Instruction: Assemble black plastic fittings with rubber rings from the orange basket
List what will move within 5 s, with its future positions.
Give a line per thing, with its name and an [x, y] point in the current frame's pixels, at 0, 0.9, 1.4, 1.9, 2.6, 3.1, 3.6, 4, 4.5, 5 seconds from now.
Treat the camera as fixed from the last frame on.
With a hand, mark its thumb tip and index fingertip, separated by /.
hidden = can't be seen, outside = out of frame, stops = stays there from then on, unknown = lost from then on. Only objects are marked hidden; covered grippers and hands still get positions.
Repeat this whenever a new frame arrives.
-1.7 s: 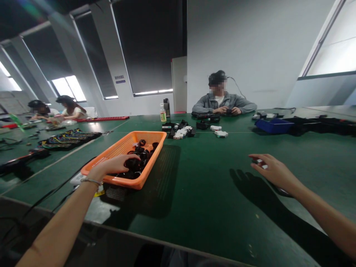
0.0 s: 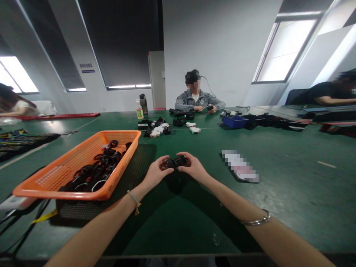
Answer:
left hand: [172, 170]/[170, 157] [170, 162]/[169, 158] stops

